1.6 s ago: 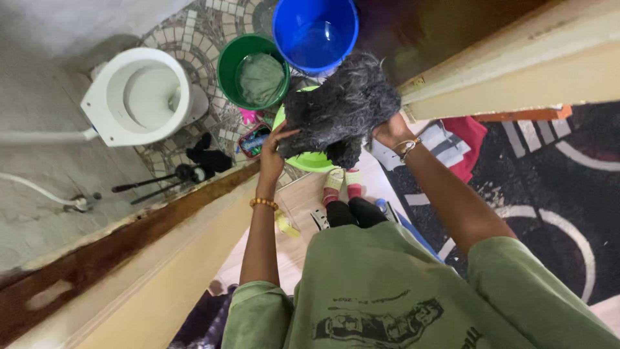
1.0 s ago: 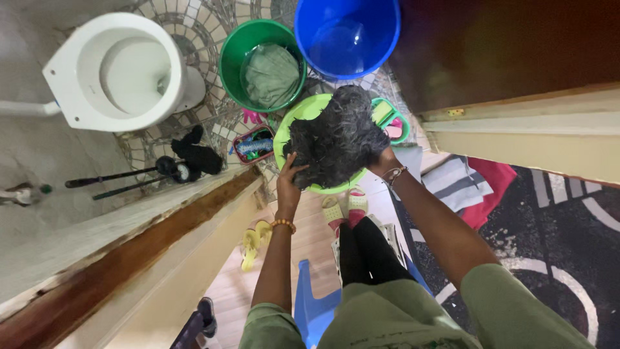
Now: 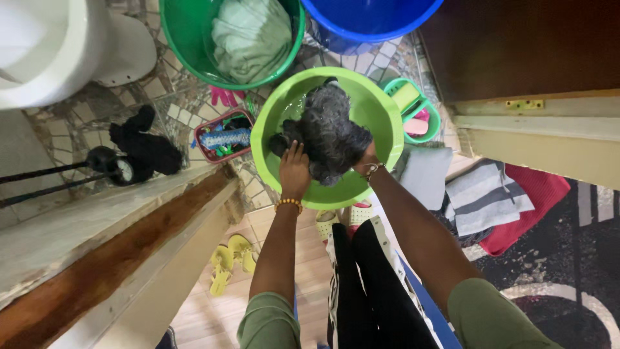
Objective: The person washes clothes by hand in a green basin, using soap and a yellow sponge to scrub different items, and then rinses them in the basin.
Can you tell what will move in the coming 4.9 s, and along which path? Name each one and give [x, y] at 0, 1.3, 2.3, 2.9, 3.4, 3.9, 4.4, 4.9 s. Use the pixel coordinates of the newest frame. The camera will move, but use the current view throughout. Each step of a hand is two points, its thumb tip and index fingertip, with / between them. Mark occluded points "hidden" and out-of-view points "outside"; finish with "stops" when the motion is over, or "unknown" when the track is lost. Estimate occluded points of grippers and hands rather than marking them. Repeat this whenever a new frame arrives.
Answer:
dark grey fluffy cloth: [325, 133] [314, 136] [313, 134] [313, 136] [312, 130] [326, 107] stops
left hand: [305, 163]/[305, 157] [326, 187]/[303, 150] [315, 177]/[302, 151] [320, 182]/[302, 156] [313, 174]/[299, 146] [317, 159]/[299, 132] [315, 156]/[297, 121] [314, 161]/[292, 115]
right hand: [364, 130]/[346, 127] [327, 164]/[324, 133] [324, 161]/[323, 133] [327, 159]/[327, 133] [324, 158]/[320, 130] [324, 161]/[318, 131] [327, 167]/[319, 133] [334, 181]/[324, 138]

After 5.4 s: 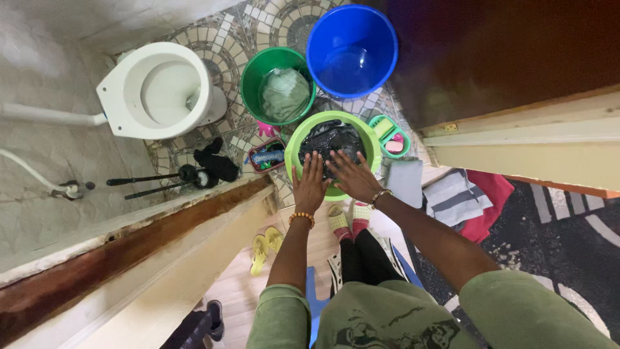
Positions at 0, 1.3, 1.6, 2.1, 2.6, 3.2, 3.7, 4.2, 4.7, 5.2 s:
left hand: [330, 179]/[319, 156] [379, 135]/[391, 102] [382, 116]/[400, 81] [391, 102]/[414, 68] [397, 110]/[424, 79] [400, 125]/[432, 102] [396, 141]/[426, 125] [400, 154]/[424, 141] [399, 158]/[415, 148] [372, 159]/[385, 152]
right hand: [335, 186]/[328, 162] [377, 150]/[385, 119] [378, 130]/[393, 98] [387, 109]/[404, 83] [393, 113]/[417, 91] [397, 127]/[423, 109] [396, 154]/[420, 144] [400, 180]/[420, 180] [388, 171]/[401, 174] [367, 168]/[367, 177]

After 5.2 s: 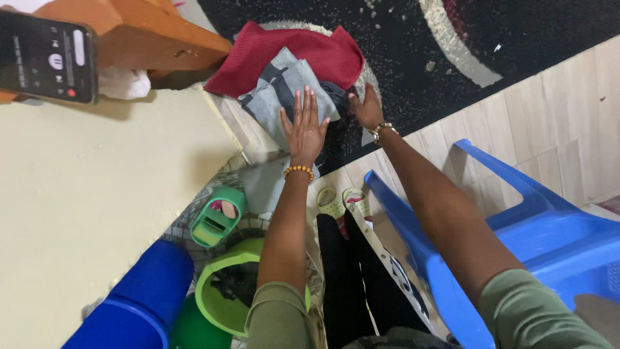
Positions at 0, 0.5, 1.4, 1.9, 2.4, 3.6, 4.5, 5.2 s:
red knitted cloth: [291, 50] [292, 63] [284, 66] [303, 70] [304, 174] outside hidden hidden
left hand: [328, 119]/[312, 92] [329, 119]/[314, 97] [326, 123]/[311, 94] [324, 121]/[312, 91] [365, 222]/[300, 161] unknown
right hand: [350, 96]/[369, 83] [347, 84]/[355, 87] [337, 94]/[337, 99] [348, 102]/[343, 98] [322, 210]/[325, 193] outside unknown

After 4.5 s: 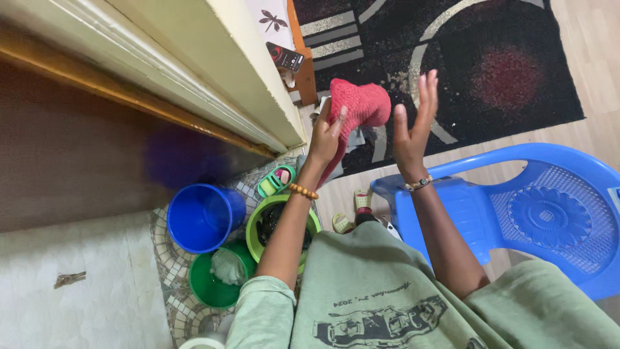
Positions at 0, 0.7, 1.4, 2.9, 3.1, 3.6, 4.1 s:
red knitted cloth: [355, 109] [332, 93] [319, 110] [328, 101] [343, 75] [311, 97] [323, 146]
left hand: [344, 107]/[342, 95] [308, 84]/[323, 75] [284, 101]/[263, 75] [298, 60]/[319, 50] [303, 51]/[326, 37] [262, 57]/[291, 53] [262, 104]/[275, 92]
right hand: [396, 106]/[418, 77] [339, 177]/[339, 162] [383, 94]/[370, 90] [374, 100]/[380, 53] [324, 159]/[324, 130] [362, 152]/[358, 149] [381, 92]/[377, 85]

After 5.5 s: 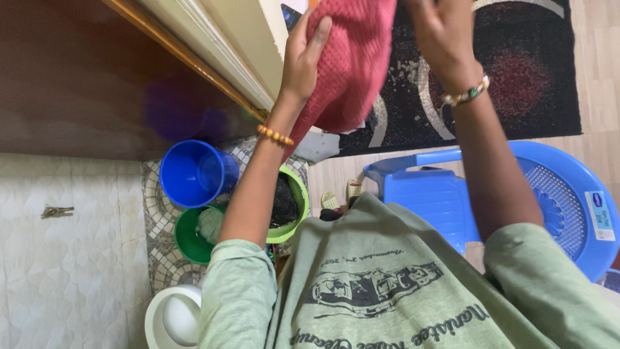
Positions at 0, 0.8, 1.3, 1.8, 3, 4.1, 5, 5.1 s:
red knitted cloth: [347, 68] [337, 86] [353, 70] [360, 64] [325, 97] [282, 163] [323, 163] [325, 163]
left hand: [325, 20]/[331, 1] [352, 24]/[354, 2] [330, 52]/[315, 32] [325, 60]/[309, 40] [281, 84]/[266, 77] [261, 165]/[248, 163] [320, 181]/[306, 176] [326, 182]/[314, 177]
right hand: [391, 16]/[400, 7] [398, 48]/[399, 28] [400, 24]/[395, 29] [424, 7]/[417, 20] [376, 29]/[368, 23] [284, 129]/[262, 118] [322, 148]/[310, 152] [326, 154]/[316, 157]

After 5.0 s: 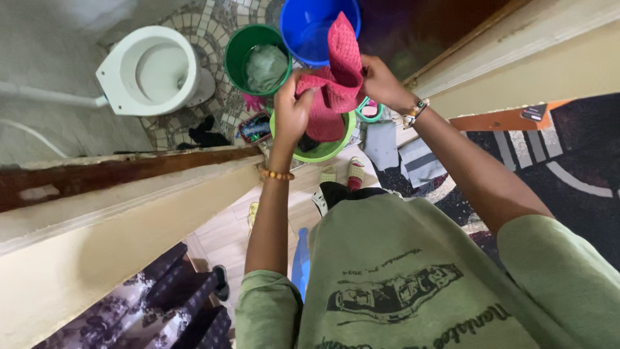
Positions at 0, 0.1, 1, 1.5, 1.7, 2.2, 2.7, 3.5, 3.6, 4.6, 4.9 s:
red knitted cloth: [332, 87] [331, 90] [320, 116] [321, 120] [321, 120] [317, 124] [318, 135] [322, 139] [323, 140] [321, 136] [318, 134]
left hand: [313, 90]/[313, 71] [313, 100]/[312, 84] [309, 139]/[309, 123] [305, 137]/[303, 121] [302, 138]/[300, 122] [313, 141]/[300, 132] [321, 153]/[310, 131] [327, 151]/[314, 136] [327, 152]/[314, 137] [322, 148]/[317, 142] [321, 146]/[313, 137]
right hand: [347, 81]/[337, 68] [340, 89]/[333, 78] [330, 119]/[328, 115] [337, 120]/[337, 115] [338, 121]/[341, 118] [332, 133]/[332, 114] [324, 147]/[321, 133] [326, 148]/[324, 135] [326, 148]/[324, 135] [325, 144]/[322, 129] [322, 140]/[320, 127]

